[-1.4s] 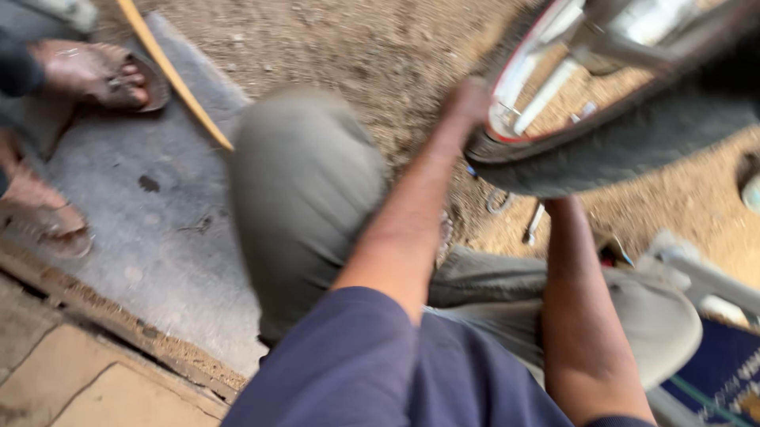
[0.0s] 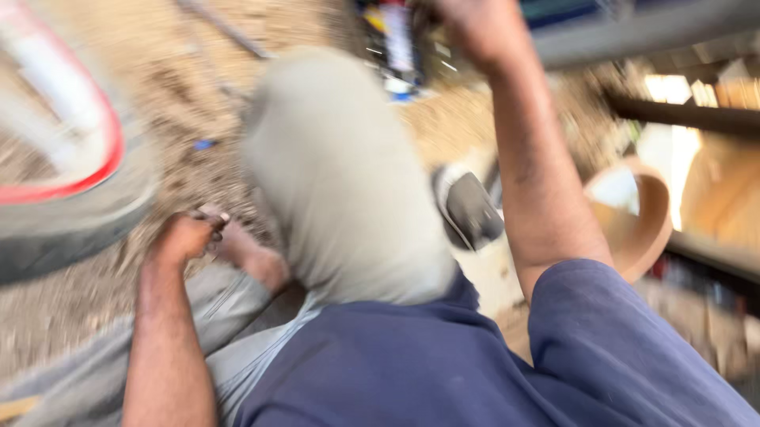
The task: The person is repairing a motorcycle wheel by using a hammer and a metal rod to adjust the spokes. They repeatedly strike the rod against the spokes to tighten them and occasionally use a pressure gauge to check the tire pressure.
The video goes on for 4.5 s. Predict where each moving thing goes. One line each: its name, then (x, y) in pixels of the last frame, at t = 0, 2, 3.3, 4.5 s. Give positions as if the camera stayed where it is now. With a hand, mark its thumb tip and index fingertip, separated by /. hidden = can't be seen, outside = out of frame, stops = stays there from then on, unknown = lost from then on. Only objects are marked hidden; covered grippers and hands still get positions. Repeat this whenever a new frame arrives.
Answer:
left hand: (219, 218)/(215, 233) outside (83, 122)/(98, 139) (49, 124)/(69, 130)

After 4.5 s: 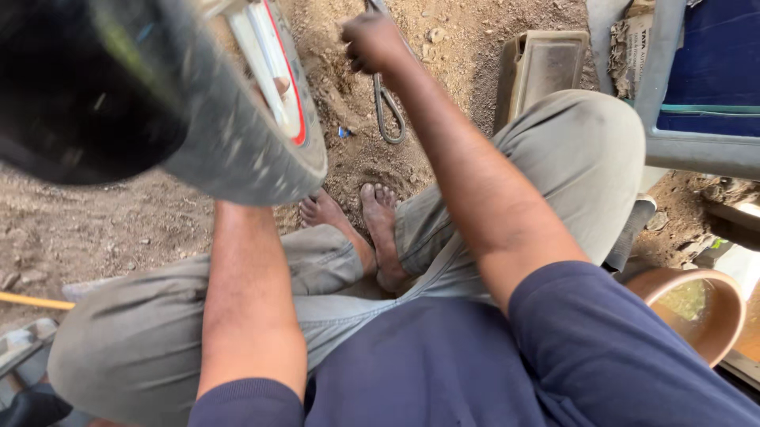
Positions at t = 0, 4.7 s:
left hand: (273, 76)/(278, 86) (59, 329)/(64, 334)
right hand: (342, 32)/(343, 44) (502, 104)/(503, 88)

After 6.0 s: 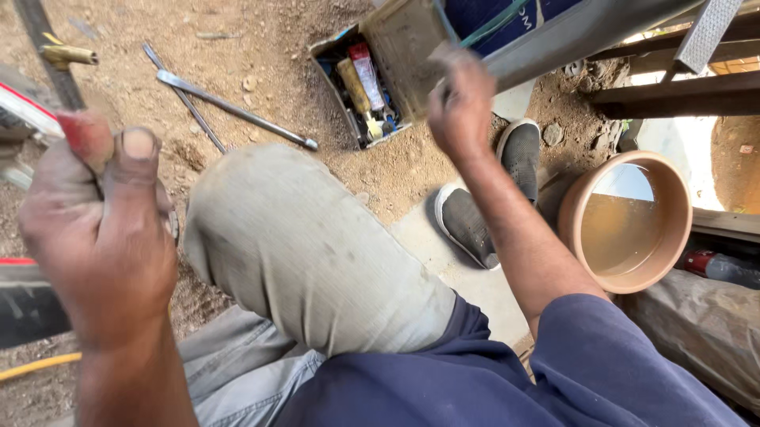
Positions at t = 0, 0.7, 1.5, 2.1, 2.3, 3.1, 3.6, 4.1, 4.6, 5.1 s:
red-handled tire inflator with yellow hose: (83, 133) (195, 24) (199, 32) (201, 39) (206, 36) (203, 33) (207, 32) (206, 15) stops
left hand: (141, 130)/(144, 149) (225, 11)/(204, 27) (228, 8)/(214, 53) (225, 16)/(223, 49) (227, 14)/(228, 57) (230, 8)/(224, 59) (234, 1)/(233, 57) outside/(226, 26) outside/(222, 17) (234, 0)/(224, 32)
right hand: (438, 83)/(430, 62) (380, 100)/(380, 100) (379, 95)/(391, 97) (352, 95)/(346, 73) (360, 117)/(370, 104) (362, 106)/(389, 113) (377, 86)/(384, 94) (360, 77)/(352, 77) (366, 82)/(355, 57) (361, 101)/(368, 105)

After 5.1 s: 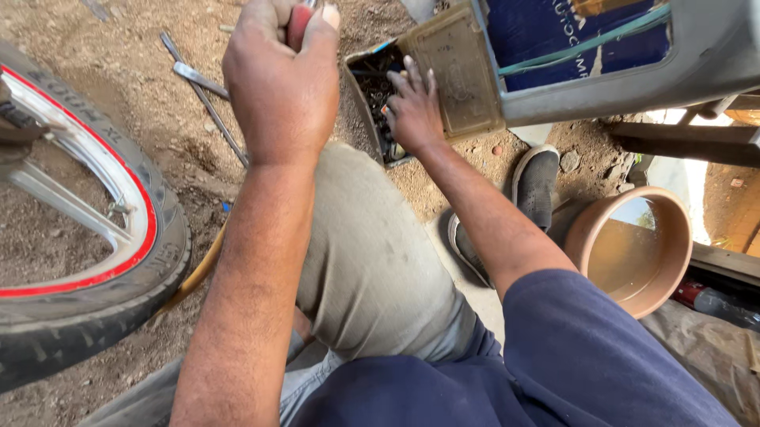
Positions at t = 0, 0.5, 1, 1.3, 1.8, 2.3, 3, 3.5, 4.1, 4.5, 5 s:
red-handled tire inflator with yellow hose: (299, 24) (323, 18) (330, 21) (329, 24) outside outside (302, 24) (230, 54) (255, 46) (250, 97) (193, 260)
small brass valve pin: hidden hidden hidden hidden (390, 67) outside hidden hidden hidden hidden hidden
left hand: (327, 13)/(311, 41) (324, 17)/(314, 30) (328, 15)/(313, 28) (329, 14)/(314, 25) outside/(319, 20) outside/(328, 11) outside/(341, 2) (301, 2)/(308, 12) outside/(316, 9) (264, 77)/(260, 92) (199, 268)/(189, 271)
right hand: (387, 114)/(393, 117) (388, 96)/(381, 101) (383, 109)/(376, 114) (381, 116)/(380, 117) (396, 45)/(405, 44) outside outside outside outside (393, 22)/(384, 57) (439, 138)/(439, 136)

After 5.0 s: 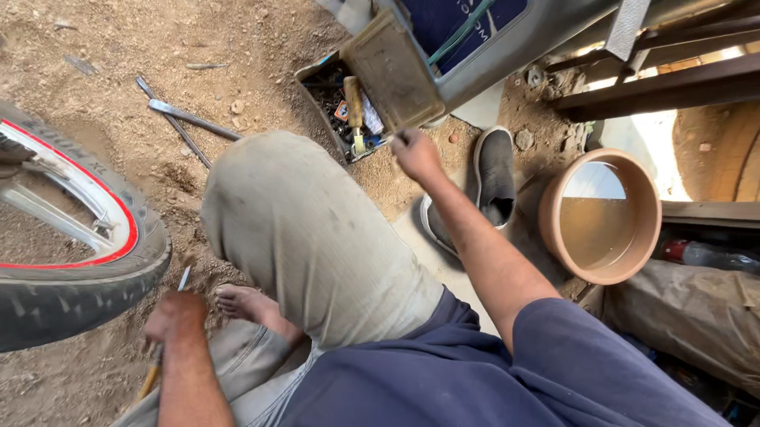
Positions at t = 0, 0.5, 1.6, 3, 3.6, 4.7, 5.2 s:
red-handled tire inflator with yellow hose: (180, 291) (164, 385) (184, 317) outside stops
metal tool tin with hinged lid: (368, 93) (369, 114) (391, 137) (312, 131) stops
left hand: (189, 300)/(180, 305) (216, 297)/(195, 307) (165, 307)/(155, 323) (48, 258)/(68, 272) (66, 247)/(89, 240) (38, 238)/(72, 240) (68, 252)/(94, 255)
right hand: (395, 139)/(395, 139) (430, 141)/(432, 127) (399, 189)/(430, 134) (91, 222)/(100, 228) (93, 217)/(101, 226) (97, 230)/(106, 240) (100, 204)/(109, 214)

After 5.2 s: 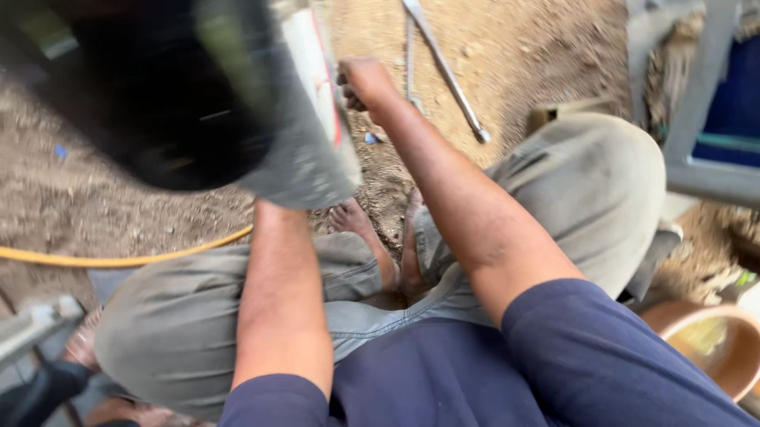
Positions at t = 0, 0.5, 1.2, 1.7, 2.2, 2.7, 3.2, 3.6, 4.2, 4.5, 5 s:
steel tire lever with socket end: (445, 69) (445, 69) (445, 69) (445, 69) (445, 69) (445, 69) (452, 68) (451, 67) (458, 81) stops
metal rod with loop handle: (410, 59) (410, 59) (410, 59) (407, 117) (411, 100) (467, 74) (468, 71) (460, 72) (460, 83) (468, 82) (468, 77)
left hand: (304, 91)/(313, 107) (317, 84)/(323, 94) (324, 99)/(319, 91) (313, 90)/(309, 84) (309, 87)/(312, 80) (310, 104)/(316, 94) (324, 93)/(314, 80) (324, 90)/(328, 83) (336, 96)/(336, 88) (316, 99)/(319, 100) (332, 95)/(327, 77)
right hand: (342, 64)/(339, 77) (361, 67)/(358, 77) (426, 91)/(426, 94) (411, 111)/(423, 106) (423, 123)/(430, 110) (468, 106)/(472, 98) (464, 113)/(467, 105) (447, 101)/(456, 97) (444, 91)/(449, 87) (457, 98)/(462, 92) (457, 99)/(461, 94)

